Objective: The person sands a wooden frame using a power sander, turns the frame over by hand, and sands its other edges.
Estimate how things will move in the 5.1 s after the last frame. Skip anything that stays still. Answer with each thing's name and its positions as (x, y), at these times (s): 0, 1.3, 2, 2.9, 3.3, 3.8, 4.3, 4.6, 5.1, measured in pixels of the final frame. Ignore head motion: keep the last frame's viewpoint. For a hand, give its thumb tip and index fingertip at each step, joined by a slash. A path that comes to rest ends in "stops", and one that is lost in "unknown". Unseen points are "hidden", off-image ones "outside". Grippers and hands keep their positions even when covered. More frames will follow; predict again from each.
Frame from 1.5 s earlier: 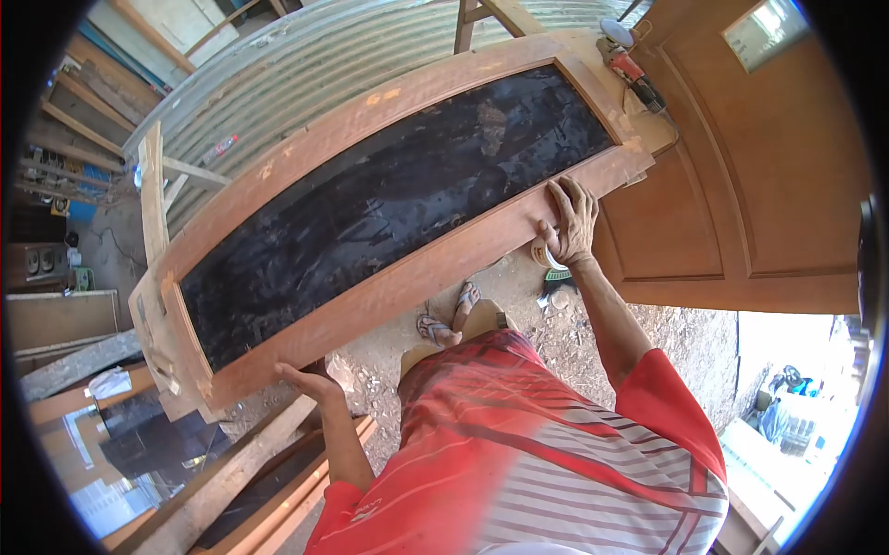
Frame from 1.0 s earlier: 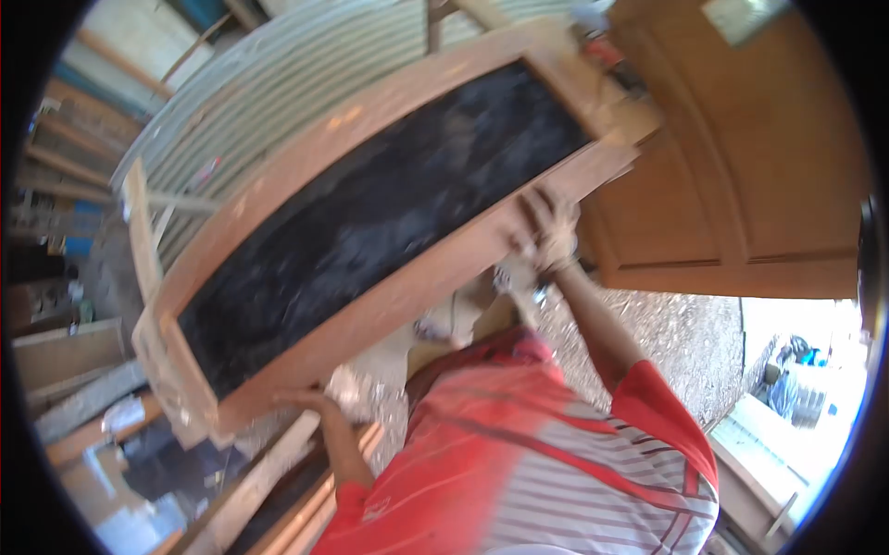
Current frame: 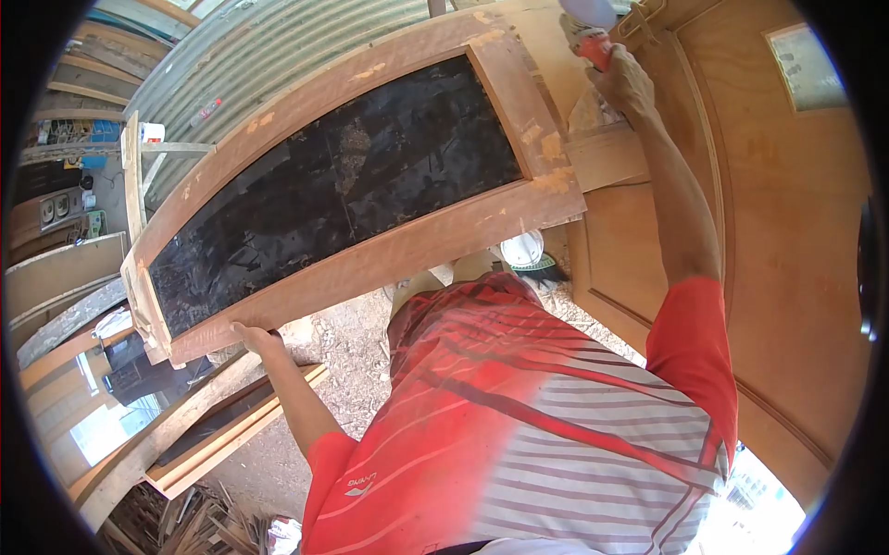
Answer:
red and grey corded power sander: (597, 53) (502, 381) (579, 289) (588, 253) (582, 239) (587, 240) (576, 279) (538, 271) (524, 264)
left hand: (229, 323)/(245, 311) (511, 420)/(522, 370) (605, 335)/(610, 300) (626, 253)/(626, 234) (614, 247)/(621, 235) (618, 257)/(625, 245) (612, 276)/(616, 253) (569, 267)/(576, 237) (558, 263)/(574, 235)
right hand: (587, 66)/(610, 52) (540, 355)/(522, 330) (576, 282)/(590, 267) (590, 245)/(588, 216) (577, 241)/(581, 229) (587, 247)/(584, 224) (577, 269)/(580, 249) (536, 263)/(539, 246) (519, 262)/(522, 239)

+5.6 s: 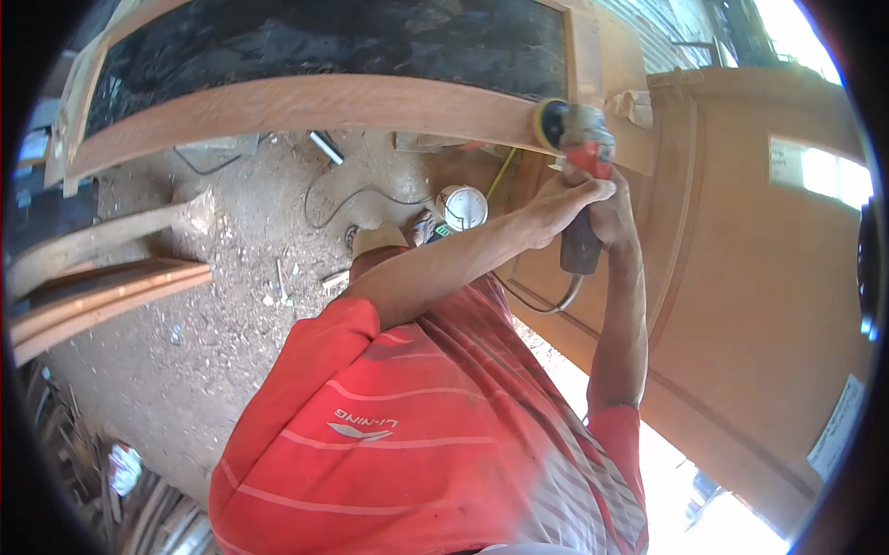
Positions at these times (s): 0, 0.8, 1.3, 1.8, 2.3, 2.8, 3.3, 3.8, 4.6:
red and grey corded power sander: (585, 166) (590, 175) (630, 146) (628, 118) (632, 118) (640, 146) (637, 149) (637, 162) (633, 180)
left hand: (608, 185)/(607, 186) (606, 190)/(608, 191) (648, 160)/(641, 159) (642, 133)/(642, 138) (655, 130)/(656, 138) (660, 162)/(658, 174) (657, 163)/(656, 164) (656, 176)/(656, 179) (650, 197)/(649, 194)
right hand: (574, 171)/(574, 163) (573, 177)/(575, 170) (618, 149)/(614, 149) (615, 126)/(614, 121) (619, 125)/(619, 115) (629, 150)/(628, 138) (623, 158)/(624, 142) (622, 172)/(626, 152) (619, 186)/(622, 178)

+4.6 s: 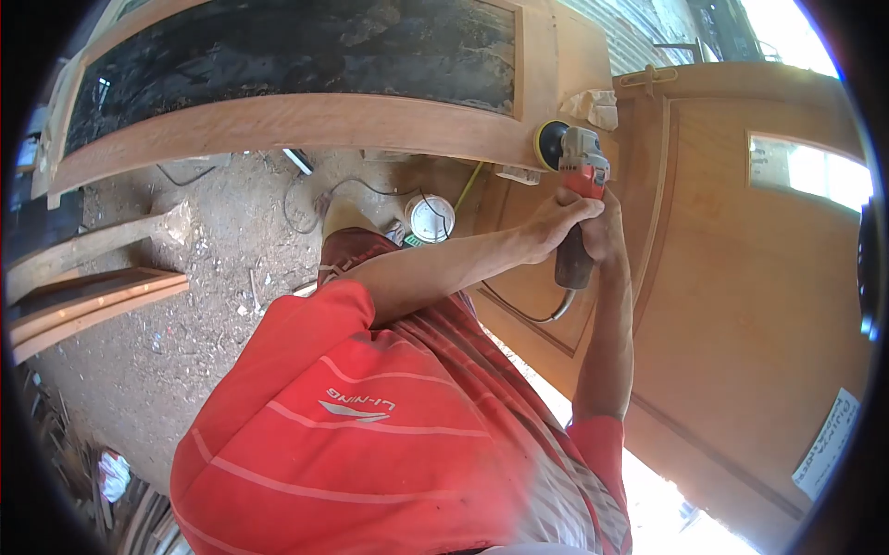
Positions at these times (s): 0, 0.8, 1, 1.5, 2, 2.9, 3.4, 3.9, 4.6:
red and grey corded power sander: (582, 187) (415, 143) (521, 171) (475, 146) (190, 142) (398, 179) (171, 179) (465, 198) (218, 154)
left hand: (600, 205)/(602, 202) (417, 154)/(442, 154) (533, 181)/(543, 186) (483, 160)/(505, 160) (179, 159)/(219, 139) (392, 196)/(429, 195) (161, 196)/(201, 183) (468, 213)/(492, 213) (206, 175)/(254, 162)
right hand: (564, 194)/(571, 184) (392, 155)/(416, 152) (501, 170)/(510, 172) (452, 154)/(466, 150) (171, 172)/(220, 152) (377, 186)/(395, 180) (158, 209)/(200, 192) (446, 202)/(456, 202) (208, 187)/(253, 162)

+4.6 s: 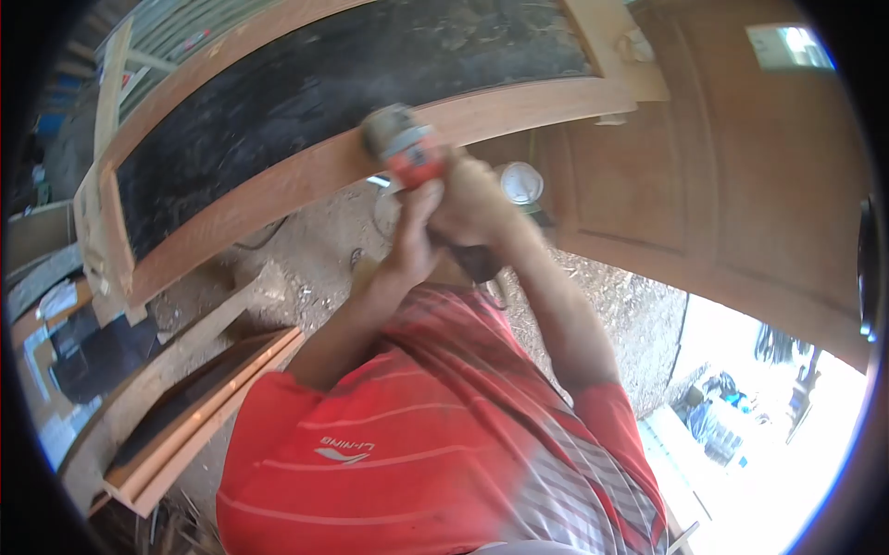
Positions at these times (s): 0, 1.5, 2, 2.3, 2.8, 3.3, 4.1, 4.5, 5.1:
red and grey corded power sander: (415, 166) (477, 139) (434, 156) (341, 183) (166, 280) (358, 213) (197, 288) (154, 304) (349, 188)
left hand: (427, 184)/(459, 164) (487, 149)/(510, 147) (446, 168)/(467, 150) (343, 198)/(379, 181) (165, 296)/(186, 267) (351, 229)/(399, 207) (191, 307)/(216, 284) (155, 315)/(172, 289) (343, 204)/(390, 182)
right hand: (417, 199)/(445, 166) (456, 153)/(472, 147) (413, 172)/(424, 156) (322, 207)/(343, 192) (170, 305)/(189, 279) (331, 229)/(359, 218) (194, 313)/(216, 288) (156, 325)/(171, 300) (329, 202)/(355, 198)

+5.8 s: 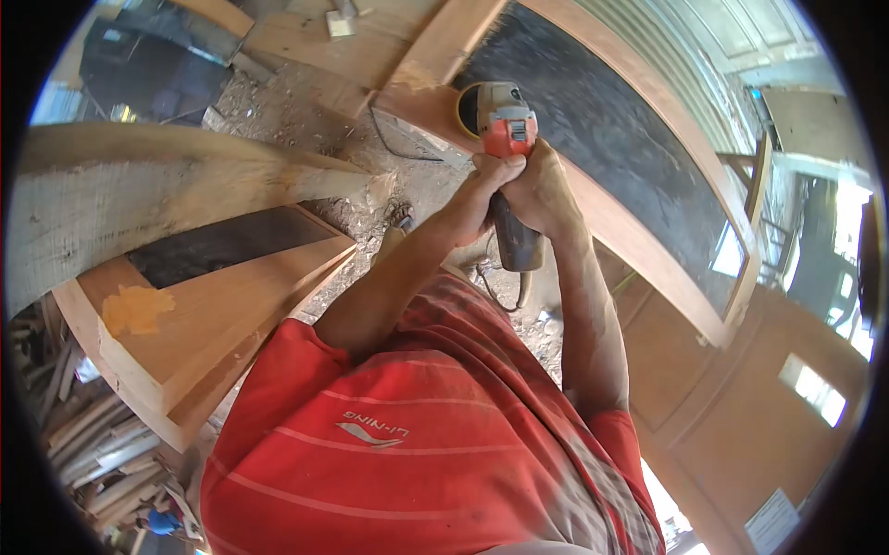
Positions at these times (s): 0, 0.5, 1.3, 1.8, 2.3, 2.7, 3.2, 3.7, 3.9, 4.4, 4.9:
red and grey corded power sander: (510, 144) (433, 82) (446, 101) (473, 120) (534, 209) (607, 275) (434, 117) (626, 251) (653, 298) (499, 156) (518, 185)
left hand: (516, 157)/(532, 154) (434, 78)/(459, 75) (457, 104)/(473, 95) (483, 131)/(502, 124) (539, 226)/(555, 229) (613, 293)/(614, 293) (429, 118)/(470, 122) (633, 261)/(630, 269) (658, 306)/(645, 315) (494, 166)/(521, 177) (511, 195)/(536, 202)
right hand: (483, 160)/(498, 161) (430, 90)/(442, 83) (432, 123)/(441, 103) (455, 149)/(466, 122) (506, 220)/(535, 212) (588, 276)/(593, 272) (433, 133)/(464, 134) (620, 253)/(619, 253) (643, 292)/(635, 298) (476, 172)/(497, 181) (488, 201)/(510, 198)

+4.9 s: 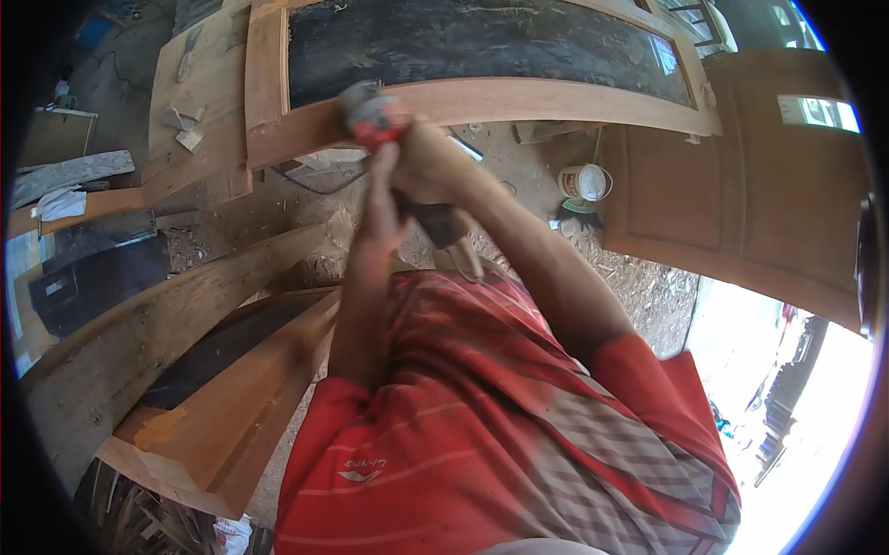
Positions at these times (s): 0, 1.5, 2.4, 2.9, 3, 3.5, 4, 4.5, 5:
red and grey corded power sander: (385, 133) (634, 133) (727, 151) (676, 133) (642, 124) (399, 116) (278, 94) (259, 8) outside
left hand: (379, 144)/(414, 132) (484, 113)/(438, 83) (445, 97)/(385, 85) (590, 145)/(565, 124) (604, 162)/(577, 140) (424, 103)/(413, 90) (280, 81)/(281, 70) outside outside
right hand: (370, 165)/(394, 148) (625, 135)/(625, 144) (723, 142)/(719, 147) (671, 135)/(665, 131) (636, 134)/(633, 126) (404, 139)/(384, 109) (285, 113)/(288, 91) (267, 11)/(271, 12) outside

